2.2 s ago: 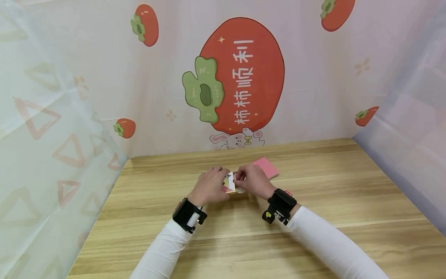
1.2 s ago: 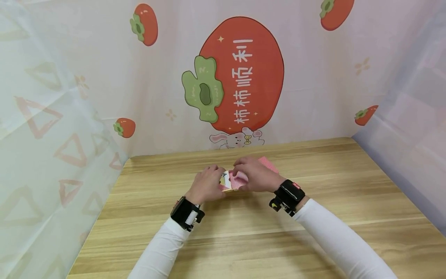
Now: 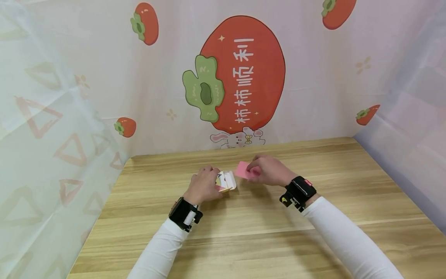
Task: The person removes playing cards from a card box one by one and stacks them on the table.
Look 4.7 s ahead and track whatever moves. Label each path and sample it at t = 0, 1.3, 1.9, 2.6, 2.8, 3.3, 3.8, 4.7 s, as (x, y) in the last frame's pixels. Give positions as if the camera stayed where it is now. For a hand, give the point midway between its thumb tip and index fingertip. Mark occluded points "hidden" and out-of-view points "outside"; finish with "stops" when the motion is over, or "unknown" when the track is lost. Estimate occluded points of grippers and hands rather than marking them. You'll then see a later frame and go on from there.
pink-backed playing card: (247, 171) (262, 164) (262, 163) (262, 164) (262, 164) (265, 165) stops
right hand: (245, 178) (259, 169) (260, 170) (259, 171) (260, 171) (241, 169) (231, 183) (239, 183)

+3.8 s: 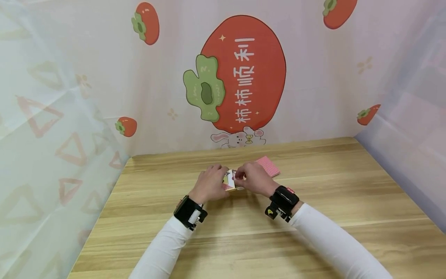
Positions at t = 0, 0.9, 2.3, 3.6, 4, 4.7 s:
pink-backed playing card: hidden (239, 179) (236, 181) (261, 162) stops
right hand: (232, 182) (239, 183) (237, 190) (261, 170) stops

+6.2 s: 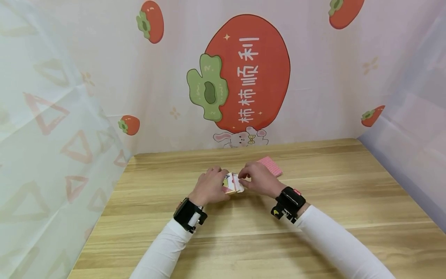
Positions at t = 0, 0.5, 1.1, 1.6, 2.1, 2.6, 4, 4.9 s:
pink-backed playing card: hidden hidden (239, 181) (241, 182) (241, 185) (241, 185) (264, 162) (264, 164)
right hand: (236, 182) (232, 184) (237, 184) (245, 181) (234, 191) (239, 192) (263, 169) (263, 170)

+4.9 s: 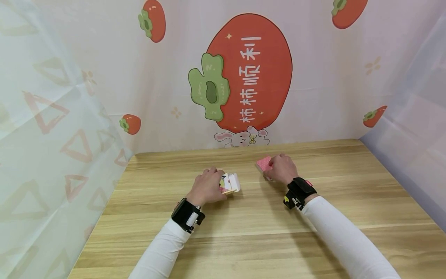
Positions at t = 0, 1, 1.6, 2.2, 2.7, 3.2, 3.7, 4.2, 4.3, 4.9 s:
pink-backed playing card: hidden hidden hidden hidden hidden (243, 182) (244, 183) (244, 185) (244, 185) (254, 174)
left hand: (221, 186) (222, 187) (225, 188) (228, 186) (230, 187) (228, 186) (227, 187) (228, 188) (228, 188) (224, 188)
right hand: (265, 170) (264, 171) (252, 169) (234, 186) (238, 187) (245, 185) (239, 187) (238, 193) (240, 193) (253, 181)

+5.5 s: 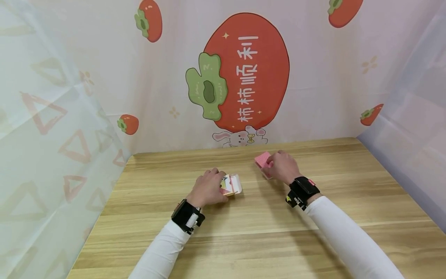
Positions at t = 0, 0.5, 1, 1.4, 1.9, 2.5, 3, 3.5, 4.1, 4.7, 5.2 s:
right hand: (263, 168) (263, 169) (262, 169) (262, 169) (262, 171) (262, 172) (252, 167) (234, 181) (238, 183) (243, 179) (234, 186)

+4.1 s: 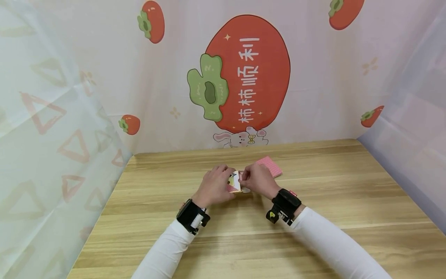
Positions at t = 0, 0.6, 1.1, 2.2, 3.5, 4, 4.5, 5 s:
playing card box: (233, 181) (228, 180) (229, 178) (222, 173) (222, 177) (222, 177) (222, 177) (228, 176)
pink-backed playing card: (242, 177) (241, 178) (242, 180) (257, 163) (263, 162) (263, 163) (263, 163) (267, 165)
left hand: (232, 185) (226, 182) (225, 181) (215, 178) (217, 181) (218, 181) (218, 181) (224, 180)
right hand: (239, 184) (244, 180) (235, 186) (254, 171) (262, 169) (262, 169) (262, 169) (249, 166)

